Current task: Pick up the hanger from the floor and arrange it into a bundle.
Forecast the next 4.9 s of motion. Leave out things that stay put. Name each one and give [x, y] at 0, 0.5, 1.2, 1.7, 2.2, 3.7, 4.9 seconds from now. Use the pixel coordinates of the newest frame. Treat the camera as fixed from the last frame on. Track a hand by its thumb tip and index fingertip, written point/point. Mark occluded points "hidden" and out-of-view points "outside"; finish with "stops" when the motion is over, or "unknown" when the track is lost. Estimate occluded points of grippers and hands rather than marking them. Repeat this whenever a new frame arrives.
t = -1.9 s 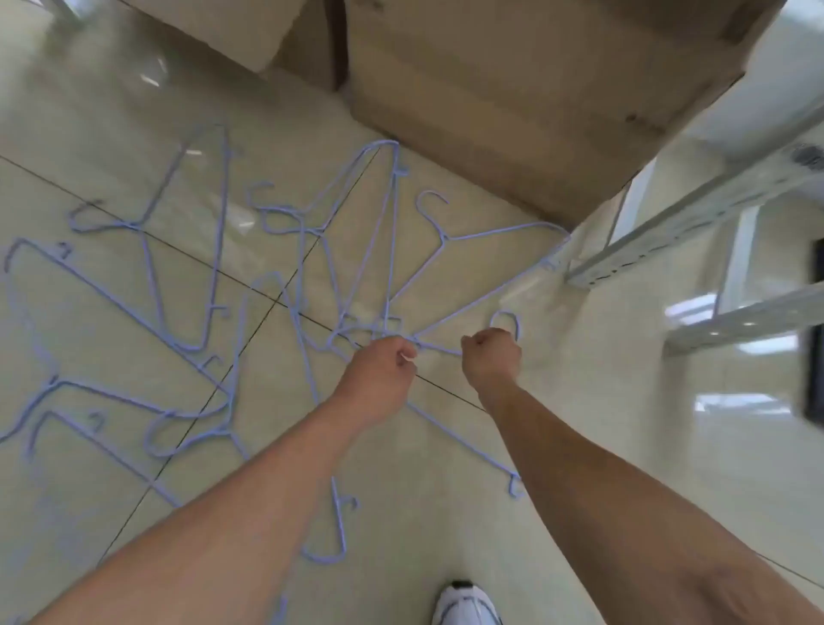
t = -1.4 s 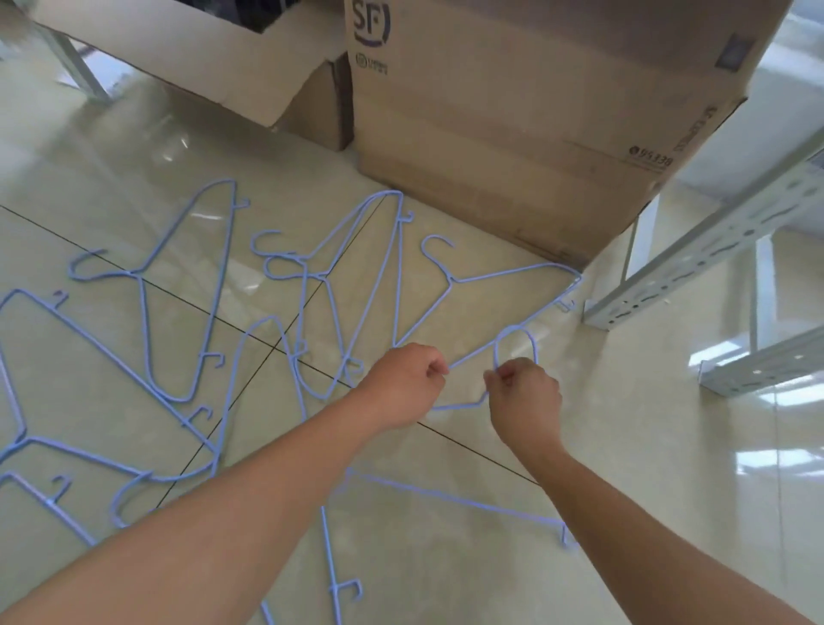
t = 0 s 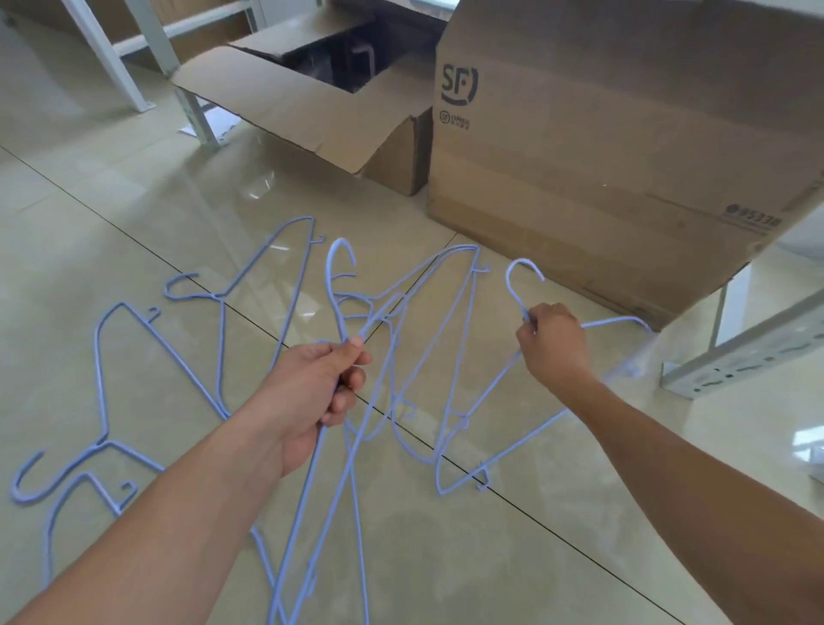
bundle of blue hangers: [335, 457] [338, 477] [307, 473] [238, 442] [270, 446] [231, 456] [142, 612]
blue plastic hanger: [534, 380] [449, 389] hidden hidden hidden hidden hidden
blue plastic hanger: [406, 341] [406, 341] [406, 341] [408, 343] [390, 377] hidden hidden
blue plastic hanger: [431, 350] [431, 350] [431, 350] [431, 350] [431, 350] [433, 364] outside
left hand: [363, 341]/[370, 362] [377, 353]/[392, 359] [302, 378]/[319, 389] [236, 363]/[257, 372] [261, 351]/[277, 359] [235, 373]/[246, 370] [134, 457]/[156, 445]
right hand: [530, 323]/[534, 325] [474, 313]/[474, 323] [356, 336]/[349, 319] [370, 313]/[370, 307] [348, 297]/[345, 297] [388, 337]/[379, 328] [77, 446]/[46, 432]

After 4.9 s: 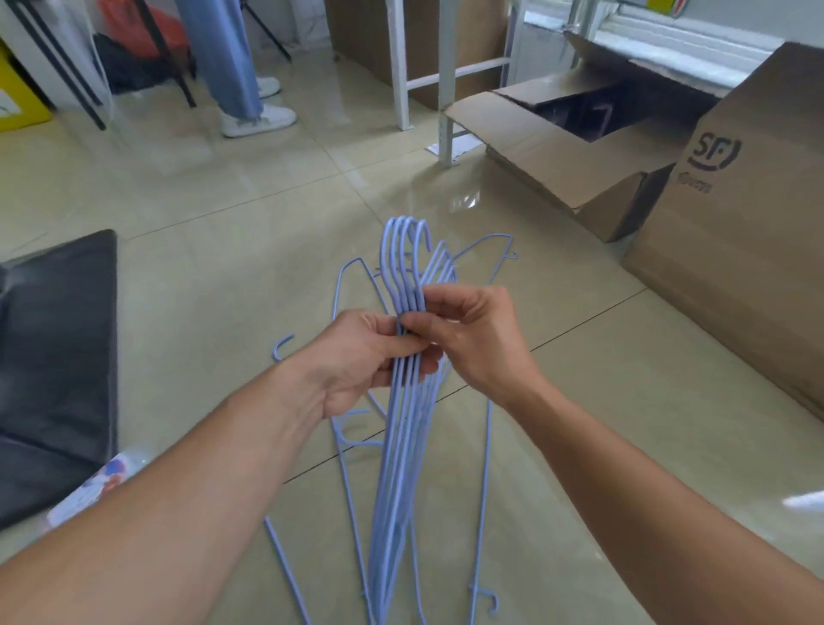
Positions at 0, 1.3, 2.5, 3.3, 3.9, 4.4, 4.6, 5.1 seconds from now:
bundle of blue hangers: [406, 432] [292, 469] [114, 558] [171, 509] [249, 445] [252, 406] [246, 398] [221, 387]
blue plastic hanger: [451, 464] [298, 473] hidden hidden hidden hidden hidden hidden
blue plastic hanger: [315, 515] [315, 515] [313, 503] [249, 502] [267, 449] [274, 411] hidden hidden
left hand: [427, 339]/[438, 339] [297, 383]/[305, 375] [112, 462]/[125, 459] [175, 414]/[182, 414] [258, 360]/[268, 355] [271, 332]/[283, 333] [257, 325]/[270, 328] [224, 324]/[235, 329]
right hand: [408, 318]/[401, 303] [285, 358]/[284, 347] [273, 527]/[258, 528] [234, 390]/[236, 393] [244, 340]/[234, 324] [243, 315]/[238, 306] [272, 311]/[258, 295] [319, 346]/[316, 348]

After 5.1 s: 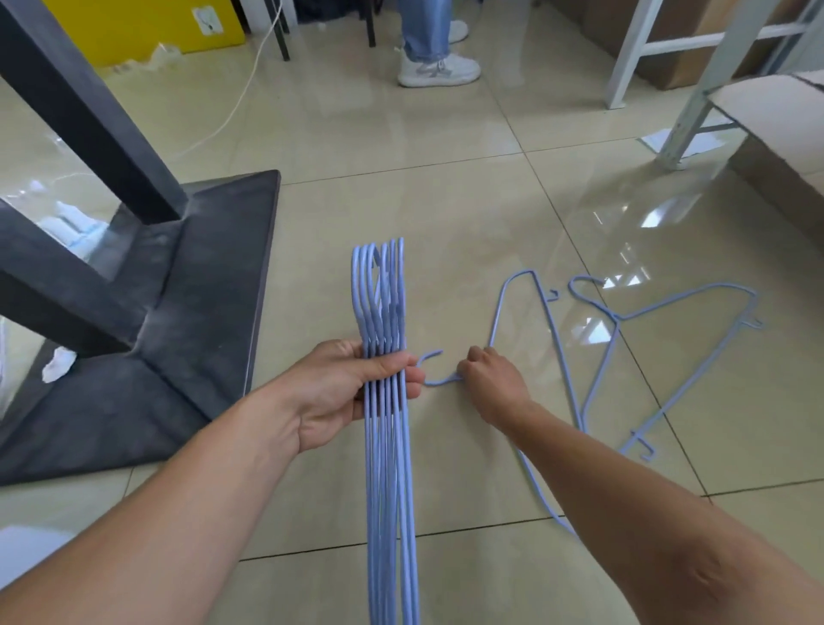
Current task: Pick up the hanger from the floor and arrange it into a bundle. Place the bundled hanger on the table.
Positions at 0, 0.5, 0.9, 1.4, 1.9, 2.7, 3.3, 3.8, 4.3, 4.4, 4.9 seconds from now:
bundle of blue hangers: [388, 445] [396, 453] [445, 469] [487, 461] [497, 411] [517, 441] [553, 498] [501, 493] [503, 522] [525, 514] [580, 398]
blue plastic hanger: [534, 387] [505, 420] [500, 464] hidden hidden hidden hidden hidden hidden hidden hidden
blue plastic hanger: [657, 354] [657, 354] [657, 354] [657, 354] [665, 363] [596, 459] [573, 492] hidden hidden hidden hidden
left hand: [407, 361]/[415, 367] [421, 359]/[425, 363] [481, 375]/[479, 367] [520, 373]/[515, 367] [527, 355]/[524, 355] [562, 374]/[551, 369] [618, 423]/[602, 396] [617, 483]/[609, 465] [624, 521]/[629, 504] [634, 507]/[639, 482] [423, 413]/[443, 311]
right hand: [474, 378]/[467, 377] [496, 337]/[491, 338] [493, 354]/[487, 344] [543, 335]/[540, 329] [607, 331]/[601, 320] [610, 352]/[603, 346] [611, 371]/[614, 358] [580, 356]/[572, 298] [658, 369]/[609, 343] [695, 372]/[635, 343] [732, 346]/[707, 330]

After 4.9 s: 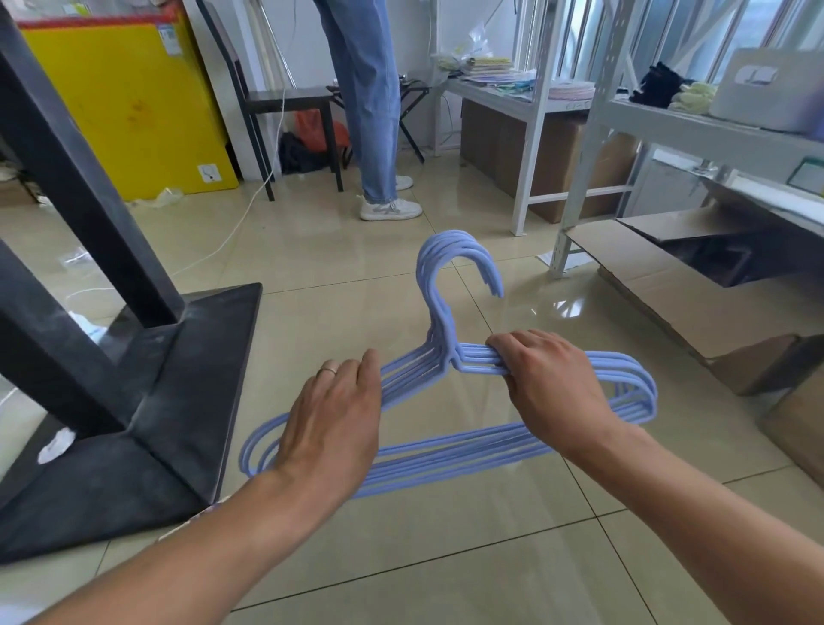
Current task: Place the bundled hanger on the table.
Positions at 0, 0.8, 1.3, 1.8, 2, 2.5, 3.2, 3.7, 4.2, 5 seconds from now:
bundle of blue hangers: [444, 406] [480, 351] outside hidden hidden hidden hidden hidden hidden hidden
left hand: [358, 423]/[367, 361] [378, 337]/[412, 324] outside unknown
right hand: [519, 372]/[503, 364] [566, 335]/[549, 332] outside unknown

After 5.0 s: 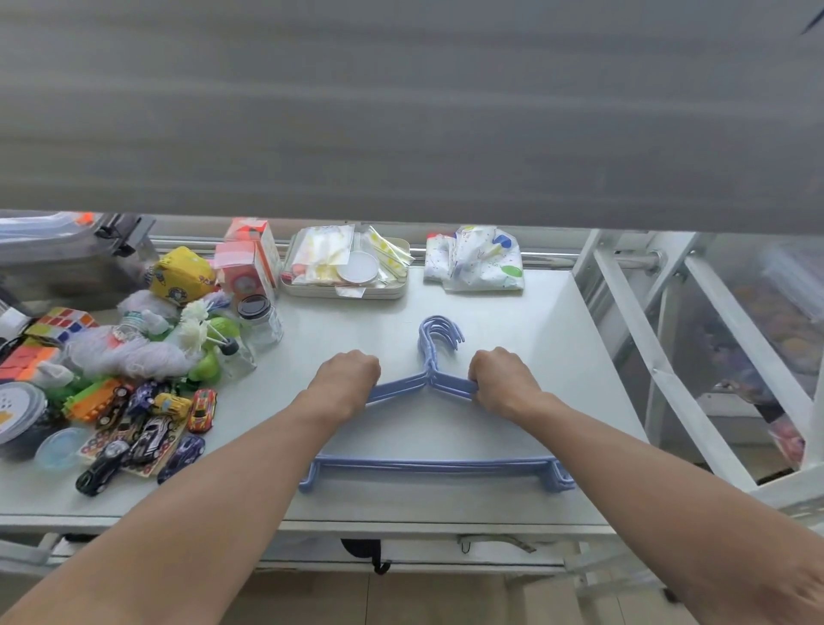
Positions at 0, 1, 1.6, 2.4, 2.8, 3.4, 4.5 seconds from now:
left hand: [345, 390]/[358, 389] [426, 329]/[428, 320] [425, 329]/[428, 323] [426, 338]/[420, 327] [386, 400]/[366, 384] [355, 388]/[362, 388] [367, 392]/[368, 371]

